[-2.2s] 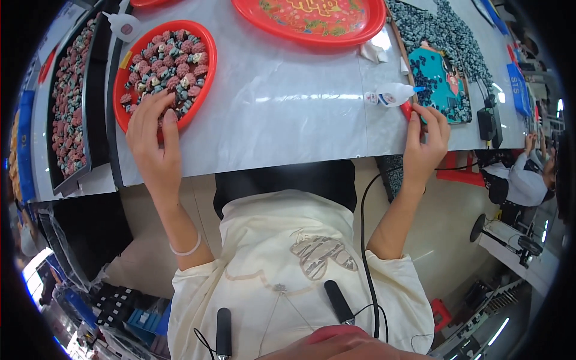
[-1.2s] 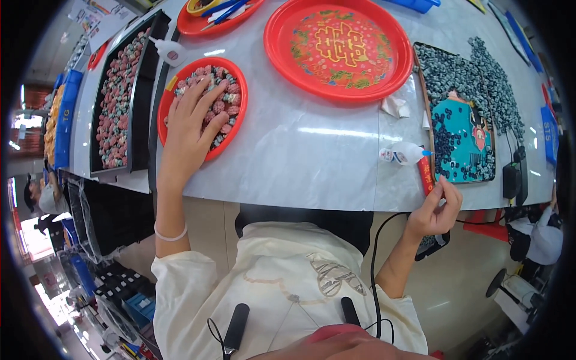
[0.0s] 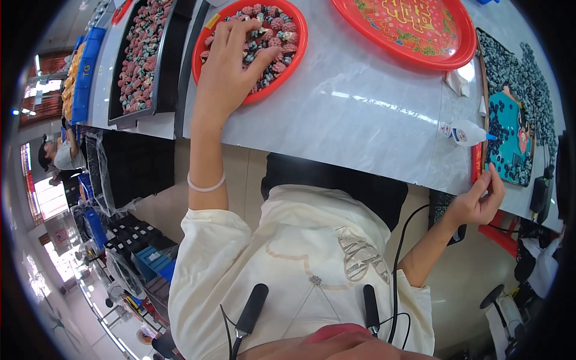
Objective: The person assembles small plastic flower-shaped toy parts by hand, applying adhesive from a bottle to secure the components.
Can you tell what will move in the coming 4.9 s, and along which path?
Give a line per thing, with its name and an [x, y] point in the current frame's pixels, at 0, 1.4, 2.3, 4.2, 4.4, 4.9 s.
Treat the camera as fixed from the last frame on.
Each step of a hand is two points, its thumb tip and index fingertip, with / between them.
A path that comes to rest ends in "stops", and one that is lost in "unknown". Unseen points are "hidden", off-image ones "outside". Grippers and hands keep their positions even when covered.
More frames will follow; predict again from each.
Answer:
left hand: [275, 50]/[257, 30] [245, 48]/[244, 36] [258, 41]/[242, 29] [267, 33]/[258, 13] [269, 32]/[247, 12] [276, 32]/[255, 10]

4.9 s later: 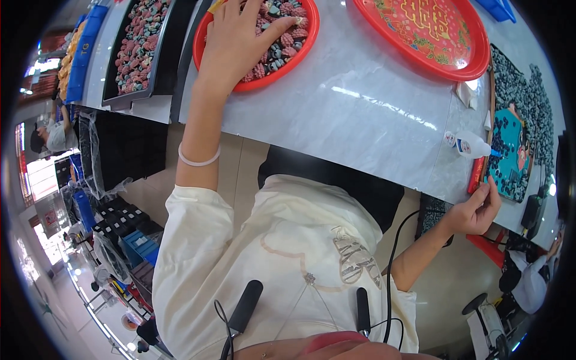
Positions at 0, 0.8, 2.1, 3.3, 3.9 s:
left hand: [289, 20]/outside [295, 27]/[281, 1] [279, 43]/[258, 13] [274, 24]/[267, 4] [271, 24]/[270, 8]

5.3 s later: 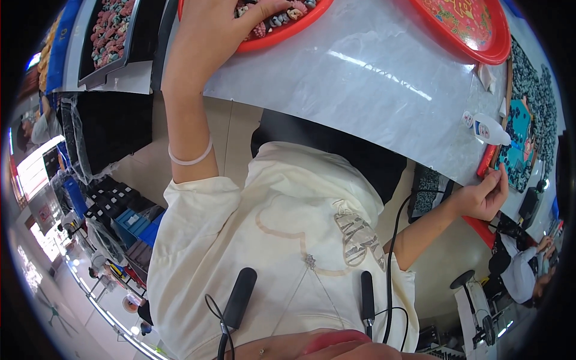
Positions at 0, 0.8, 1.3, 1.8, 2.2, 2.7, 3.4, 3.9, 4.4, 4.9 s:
right hand: [499, 173]/[502, 166] [505, 179]/[514, 175] [505, 165]/[514, 161] [506, 170]/[511, 165] [506, 173]/[511, 169] [504, 176]/[509, 172] [504, 163]/[511, 162] stops

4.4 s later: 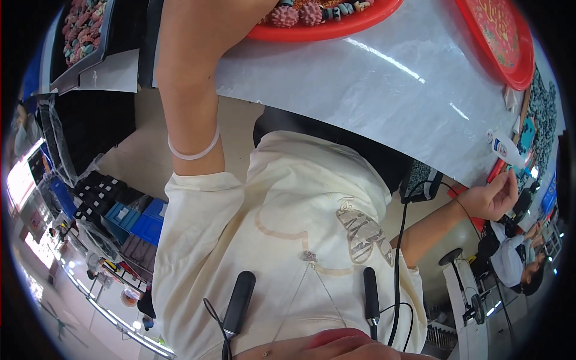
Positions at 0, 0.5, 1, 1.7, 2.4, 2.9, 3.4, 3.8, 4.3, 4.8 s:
left hand: outside outside outside outside [354, 136]/[348, 99] [371, 153]/[370, 104] [341, 134]/[333, 83] [277, 141]/[299, 112] [258, 116]/[285, 74] [259, 114]/[259, 92]

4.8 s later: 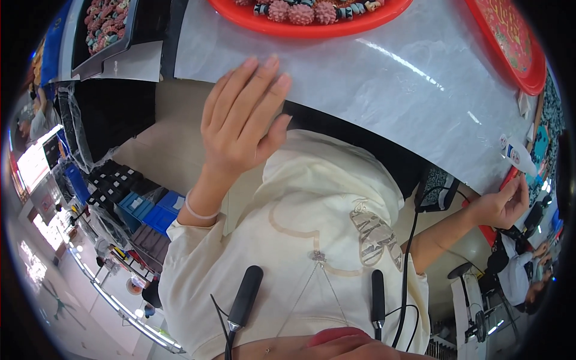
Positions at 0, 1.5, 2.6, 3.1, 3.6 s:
left hand: [278, 107]/[279, 86] [398, 180]/[400, 118] [330, 113]/[337, 76] [294, 102]/[315, 94] [335, 94]/[336, 83]

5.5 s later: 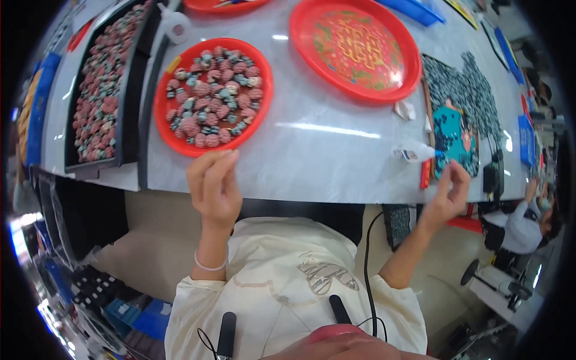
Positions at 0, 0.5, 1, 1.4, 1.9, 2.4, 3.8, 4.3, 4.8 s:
silver craft knife: hidden hidden hidden hidden hidden [336, 211] [314, 187] stops
left hand: [231, 157]/[227, 152] outside [227, 7]/[225, 6] outside [141, 18]/[140, 21] [313, 228]/[309, 214] [275, 208]/[275, 197] stops
right hand: [445, 167]/[449, 159] [427, 175]/[430, 168] [425, 184]/[429, 177] [426, 182]/[428, 175] [427, 180]/[429, 173] [358, 214]/[324, 197] [317, 193]/[323, 183] stops

